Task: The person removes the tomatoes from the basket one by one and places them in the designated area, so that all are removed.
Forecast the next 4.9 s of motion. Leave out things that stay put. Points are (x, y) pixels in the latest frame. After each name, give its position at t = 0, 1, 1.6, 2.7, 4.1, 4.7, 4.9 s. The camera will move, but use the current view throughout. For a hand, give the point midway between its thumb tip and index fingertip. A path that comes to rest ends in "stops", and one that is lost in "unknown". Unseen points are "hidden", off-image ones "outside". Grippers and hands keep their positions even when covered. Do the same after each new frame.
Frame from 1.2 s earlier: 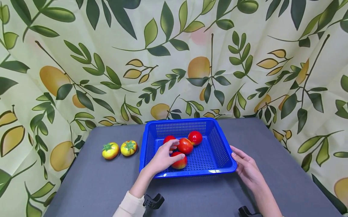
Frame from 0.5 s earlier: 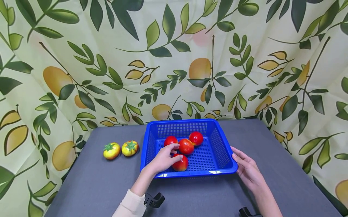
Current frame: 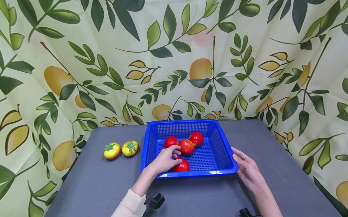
red and yellow tomato with green stem: (181, 166) (187, 165) (206, 153) (205, 160) (208, 164) stops
left hand: (183, 156) (185, 157) (191, 157) (209, 158) (210, 163) stops

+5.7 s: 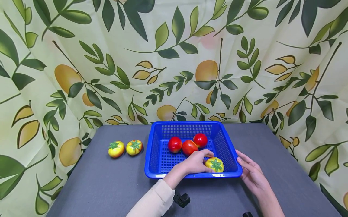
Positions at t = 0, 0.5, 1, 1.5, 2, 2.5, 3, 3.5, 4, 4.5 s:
red and yellow tomato with green stem: (214, 166) (214, 166) (214, 164) (214, 164) (214, 163) (215, 161) (214, 155) (200, 147) (186, 149) (179, 149)
left hand: (217, 165) (217, 165) (217, 164) (218, 163) (218, 162) (218, 161) (217, 155) (202, 148) (187, 150) (179, 150)

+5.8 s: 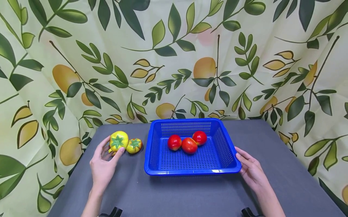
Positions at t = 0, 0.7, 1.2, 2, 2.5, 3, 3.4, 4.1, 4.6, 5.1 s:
red and yellow tomato with green stem: (119, 141) (93, 147) (97, 148) (99, 150) stops
left hand: (116, 144) (89, 148) (92, 148) (94, 150) (94, 150) (93, 151) (92, 151) (92, 151) (90, 148) (90, 146)

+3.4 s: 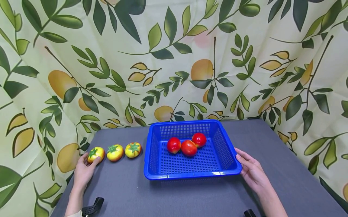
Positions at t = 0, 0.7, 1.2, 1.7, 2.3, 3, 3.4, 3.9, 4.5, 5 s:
left hand: (91, 157) (91, 156) (89, 154) (88, 151) (91, 146) (127, 141) (153, 144) (172, 139) (199, 132) (206, 130)

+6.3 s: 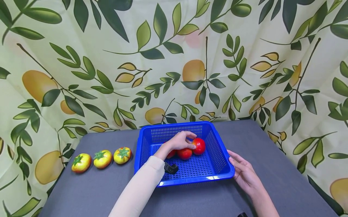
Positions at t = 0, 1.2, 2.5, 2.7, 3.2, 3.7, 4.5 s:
red and yellow tomato with green stem: (198, 146) (204, 151) (204, 148) (204, 147) (202, 145) (199, 145) (184, 144)
left hand: (198, 143) (207, 151) (209, 149) (209, 147) (207, 146) (204, 146) (191, 145)

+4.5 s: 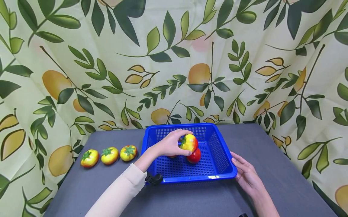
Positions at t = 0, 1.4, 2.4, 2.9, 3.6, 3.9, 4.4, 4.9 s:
red and yellow tomato with green stem: (189, 143) (141, 146) (119, 164) (117, 167) (121, 172) stops
left hand: (195, 144) (144, 145) (120, 164) (117, 167) (122, 171) stops

